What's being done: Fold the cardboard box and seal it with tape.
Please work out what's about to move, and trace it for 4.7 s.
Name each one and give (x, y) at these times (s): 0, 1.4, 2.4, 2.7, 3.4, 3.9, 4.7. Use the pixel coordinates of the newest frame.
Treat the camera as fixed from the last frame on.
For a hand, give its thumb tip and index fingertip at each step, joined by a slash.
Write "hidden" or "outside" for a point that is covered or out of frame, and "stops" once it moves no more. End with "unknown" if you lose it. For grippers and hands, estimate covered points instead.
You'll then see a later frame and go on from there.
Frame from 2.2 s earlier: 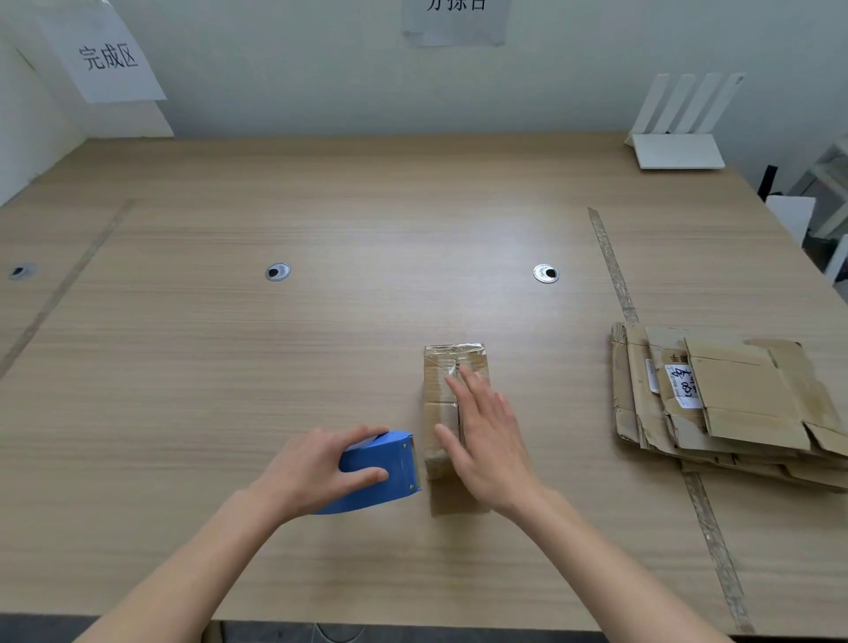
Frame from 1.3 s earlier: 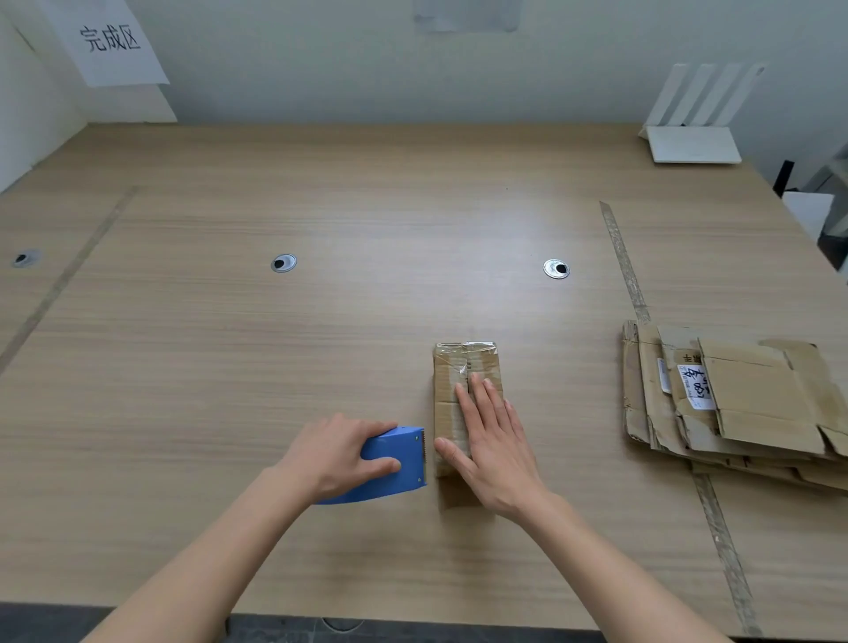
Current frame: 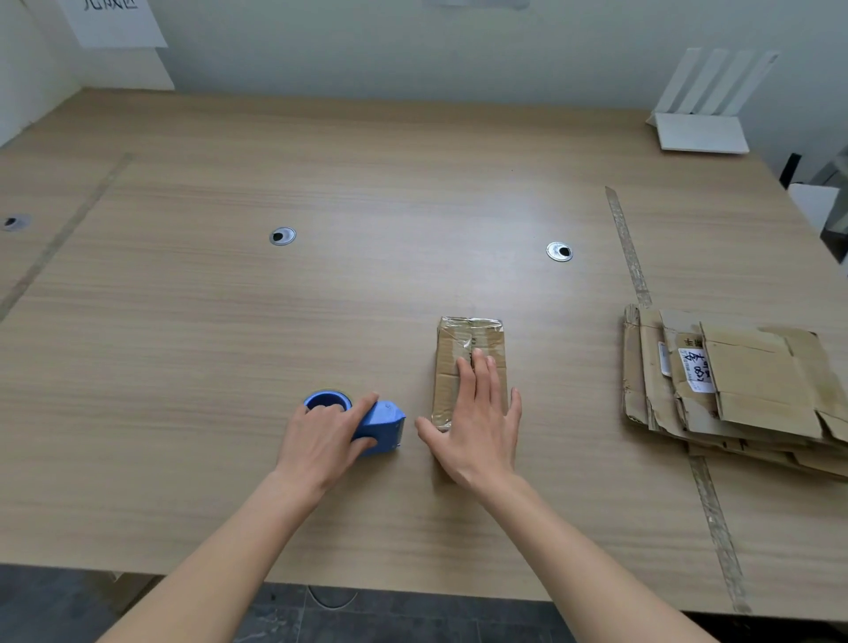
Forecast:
blue tape dispenser: (352, 422) (377, 410) stops
cardboard box with white label: (470, 381) (470, 382) (468, 381) (467, 380) (467, 380) (471, 377) (503, 160)
left hand: (366, 451)/(367, 406) (463, 421)/(462, 386) (466, 434)/(454, 401) (456, 435)/(456, 403) (440, 440)/(454, 403) (459, 412)/(453, 361) (487, 195)/(465, 167)
right hand: (418, 415)/(462, 357) (493, 416)/(492, 369) (483, 427)/(488, 377) (484, 430)/(485, 378) (499, 428)/(487, 383) (503, 416)/(495, 356) (529, 145)/(536, 162)

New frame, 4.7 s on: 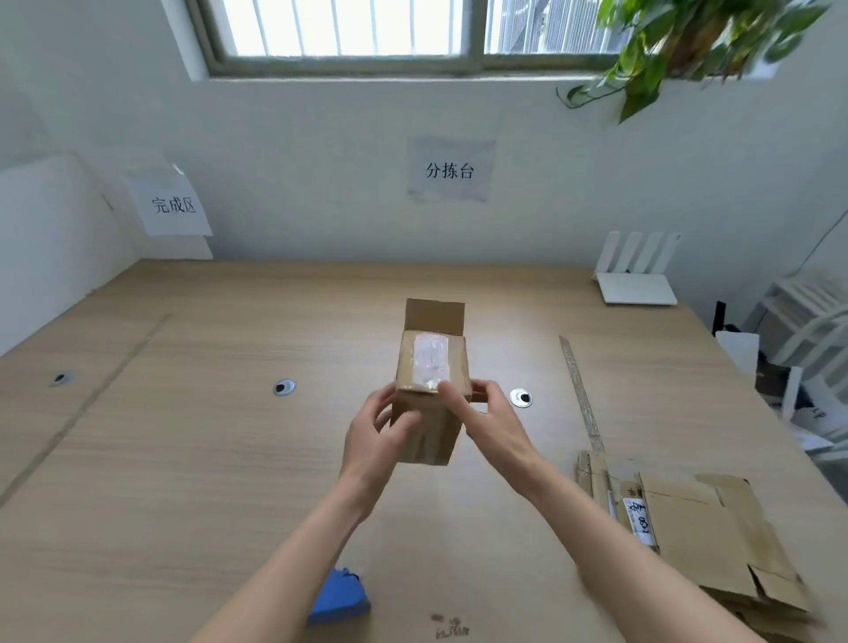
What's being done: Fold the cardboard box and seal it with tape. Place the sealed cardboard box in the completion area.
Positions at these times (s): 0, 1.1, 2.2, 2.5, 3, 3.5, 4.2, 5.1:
cardboard box with white label: (431, 386) outside outside outside outside (38, 298) (58, 294) (52, 297)
left hand: (419, 411)/(407, 386) outside outside outside outside (17, 308)/(5, 292) (41, 310)/(27, 289) outside
right hand: (441, 385)/(457, 381) outside/(53, 13) outside outside (13, 293)/(16, 249) (53, 303)/(58, 269) (75, 307)/(94, 276) outside

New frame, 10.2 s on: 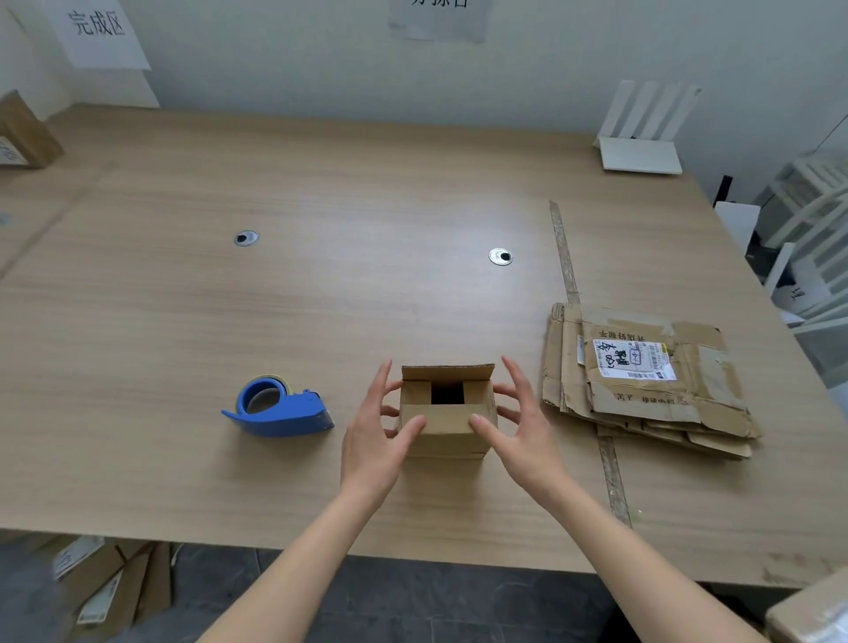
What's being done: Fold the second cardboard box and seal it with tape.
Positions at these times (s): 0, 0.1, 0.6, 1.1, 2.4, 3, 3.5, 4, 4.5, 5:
blue tape dispenser: (280, 410) (280, 410) (280, 410) (280, 410) (342, 396) (386, 403) (378, 404) (368, 409) (382, 406) (382, 407)
small brown cardboard box: (447, 412) (446, 415) (433, 407) (428, 417) (424, 420) (435, 424) (434, 422) (440, 421) (445, 424) (452, 424)
left hand: (424, 417)/(387, 358) (423, 417)/(398, 359) (409, 400)/(405, 373) (404, 425)/(406, 391) (342, 400)/(351, 358) (392, 402)/(406, 361) (384, 399)/(395, 360) (381, 399)/(389, 363) (398, 396)/(406, 363) (395, 400)/(405, 365)
right hand: (472, 417)/(503, 360) (472, 416)/(487, 367) (457, 406)/(462, 373) (451, 423)/(459, 387) (450, 429)/(438, 388) (439, 394)/(432, 385) (457, 391)/(462, 401) (478, 391)/(482, 397) (491, 401)/(496, 410) (496, 391)/(496, 400)

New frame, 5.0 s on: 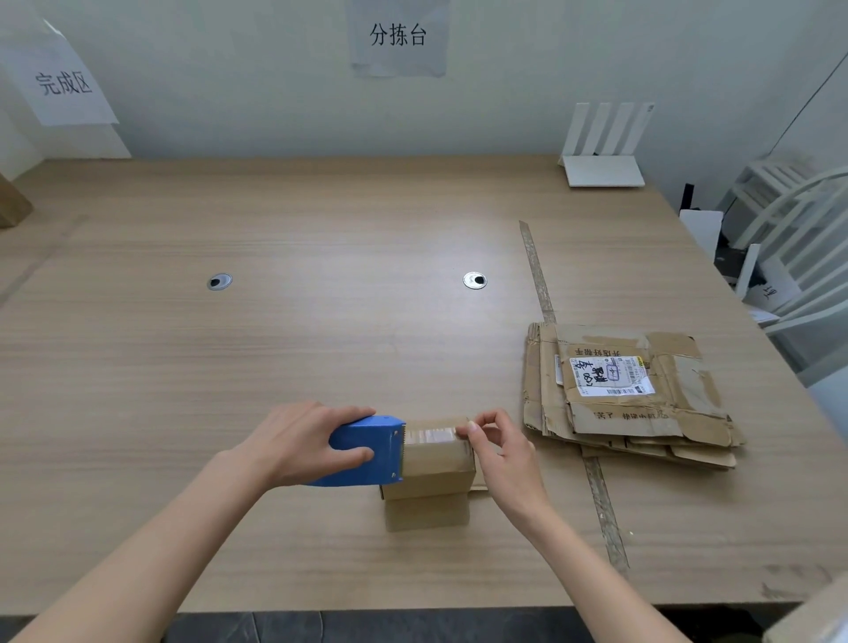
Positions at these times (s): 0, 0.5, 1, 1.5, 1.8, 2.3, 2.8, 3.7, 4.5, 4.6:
blue tape dispenser: (356, 451) (364, 446) (368, 452) (372, 452) (376, 453) (369, 449) (284, 472) (309, 486) (321, 520) (318, 524)
small brown cardboard box: (429, 461) (431, 464) (431, 467) (429, 467) (432, 467) (428, 465) (423, 467) (426, 495) (438, 497) (437, 497)
left hand: (367, 443)/(377, 405) (380, 436)/(388, 405) (390, 441)/(393, 417) (391, 442)/(394, 419) (395, 444)/(399, 419) (389, 440)/(396, 414) (310, 459)/(314, 448) (341, 455)/(320, 463) (358, 487)/(318, 497) (356, 492)/(310, 502)
right hand: (470, 424)/(471, 434) (474, 430)/(475, 439) (490, 439)/(489, 450) (478, 450)/(478, 462) (471, 454)/(476, 460) (430, 485)/(432, 407) (435, 486)/(431, 418) (405, 450)/(422, 427) (398, 484)/(407, 456) (399, 485)/(407, 457)

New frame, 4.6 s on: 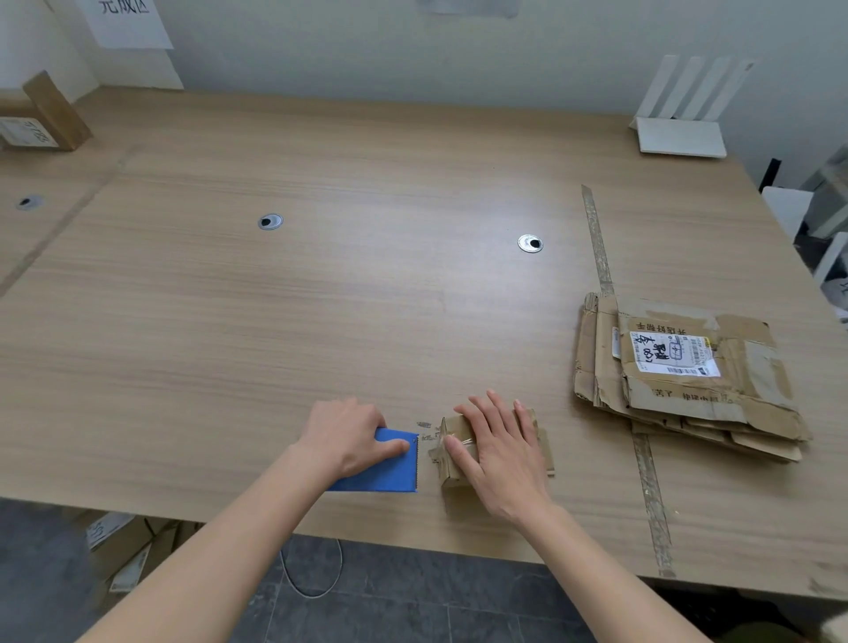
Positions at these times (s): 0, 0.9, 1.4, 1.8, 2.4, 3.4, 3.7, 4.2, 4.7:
blue tape dispenser: (371, 461) (371, 460) (363, 441) (357, 439) (359, 420) stops
small brown cardboard box: (488, 451) (490, 452) (485, 453) (488, 451) (489, 452) (483, 435) (471, 429) (487, 415) (482, 393)
left hand: (407, 436)/(361, 440) (423, 422)/(408, 428) (383, 417)/(371, 398) (378, 422)/(368, 396) (375, 435)/(374, 399) (458, 452)/(461, 426) (464, 444)/(442, 400) (469, 451)/(466, 404) (473, 424)/(465, 382)
right hand: (451, 435)/(458, 409) (449, 440)/(460, 419) (434, 444)/(455, 416) (435, 445)/(457, 420) (447, 461)/(499, 404) (467, 437)/(500, 390) (464, 442)/(474, 389) (488, 448)/(496, 402) (492, 418)/(492, 378)

